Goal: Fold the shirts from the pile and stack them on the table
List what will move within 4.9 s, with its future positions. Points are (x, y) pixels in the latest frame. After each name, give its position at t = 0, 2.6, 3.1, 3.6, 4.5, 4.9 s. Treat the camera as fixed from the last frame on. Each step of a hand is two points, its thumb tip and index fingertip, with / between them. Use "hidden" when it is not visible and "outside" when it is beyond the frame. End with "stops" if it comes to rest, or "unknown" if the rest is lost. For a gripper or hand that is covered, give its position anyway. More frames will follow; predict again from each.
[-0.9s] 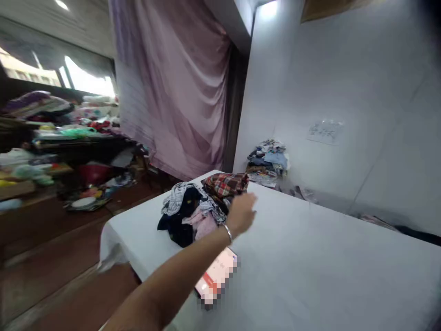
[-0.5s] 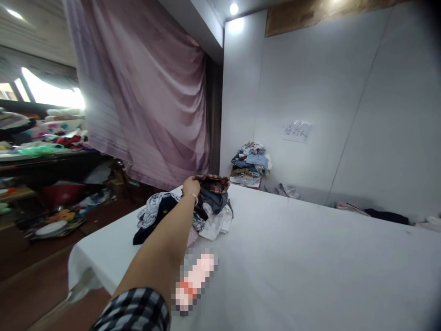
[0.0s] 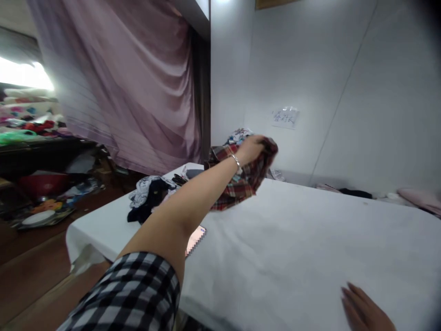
red and brown plaid shirt: hidden (324, 258) (328, 233) (315, 246) (308, 257) (307, 244)

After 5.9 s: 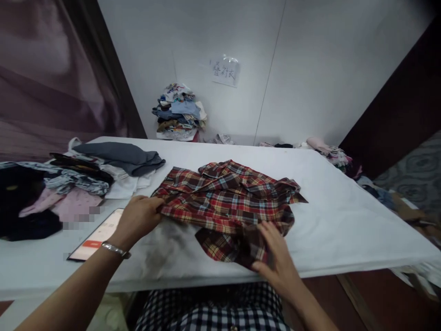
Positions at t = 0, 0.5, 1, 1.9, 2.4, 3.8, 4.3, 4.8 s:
red and brown plaid shirt: (231, 204) (226, 206) (227, 136) (229, 197) (230, 201) (230, 203) (234, 203) (235, 206)
left hand: (160, 212)/(165, 210) (155, 215)/(163, 213) (155, 100)/(154, 100) (165, 238)/(173, 237) unknown
right hand: (257, 259)/(260, 228) (272, 236)/(270, 241) (309, 102)/(298, 118) (304, 213)/(300, 212) (303, 239)/(305, 220) (272, 213)/(272, 208) stops

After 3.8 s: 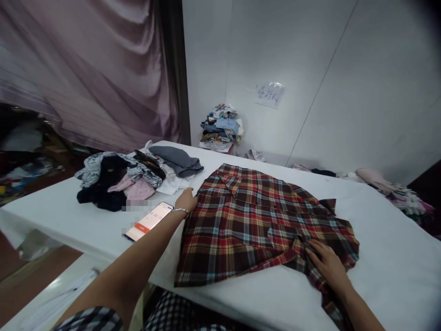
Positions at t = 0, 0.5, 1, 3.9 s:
red and brown plaid shirt: (258, 223) (262, 223) (262, 227) (253, 215)
left hand: (197, 195)/(196, 190) (240, 190)/(237, 183) (209, 186)/(209, 187) (194, 250)/(196, 242)
right hand: (307, 249)/(306, 244) (308, 249)/(304, 243) (308, 249)/(305, 243) (326, 271)/(323, 251)

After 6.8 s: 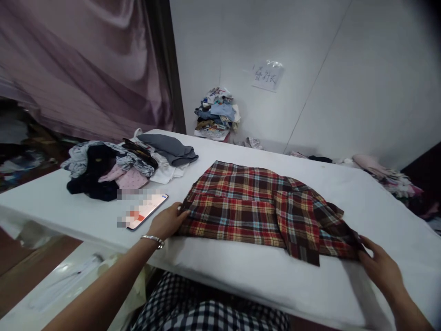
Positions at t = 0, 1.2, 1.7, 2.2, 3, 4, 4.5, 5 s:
red and brown plaid shirt: (258, 208) (247, 207) (253, 208) (252, 207) (247, 206) (255, 208) (257, 215) (255, 211)
left hand: (188, 212)/(184, 208) (299, 239)/(298, 244) (237, 173)/(233, 173) (220, 196)/(213, 198) unknown
right hand: (355, 246)/(352, 238) (326, 235)/(318, 226) (324, 235)/(317, 226) (329, 246)/(321, 241) (353, 249)/(354, 251) (289, 222)/(289, 210) (284, 225)/(284, 211) (284, 224)/(284, 211)

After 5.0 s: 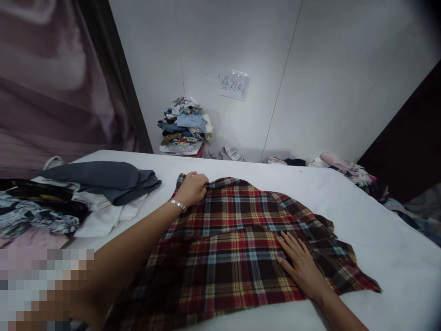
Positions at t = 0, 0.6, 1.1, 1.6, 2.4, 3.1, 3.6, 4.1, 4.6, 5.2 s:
red and brown plaid shirt: (241, 246) (232, 255) (229, 252) (228, 239) (230, 261) (228, 259) (224, 260) (226, 249) (229, 252) (245, 267)
left hand: (204, 190)/(208, 189) (201, 276)/(210, 276) (202, 268)/(209, 269) (190, 172)/(191, 173) (180, 234)/(188, 236) (178, 272)/(183, 274) (246, 248)/(246, 238) (262, 240)/(253, 226) (266, 242)/(253, 246) (269, 229)/(261, 222)
right hand: (279, 258)/(275, 237) (255, 204)/(250, 201) (229, 173)/(230, 175) (307, 130)/(303, 131) (388, 234)/(380, 236) (399, 285)/(389, 281) (291, 261)/(277, 237) (291, 223)/(277, 208) (285, 219)/(279, 219) (323, 217)/(317, 214)

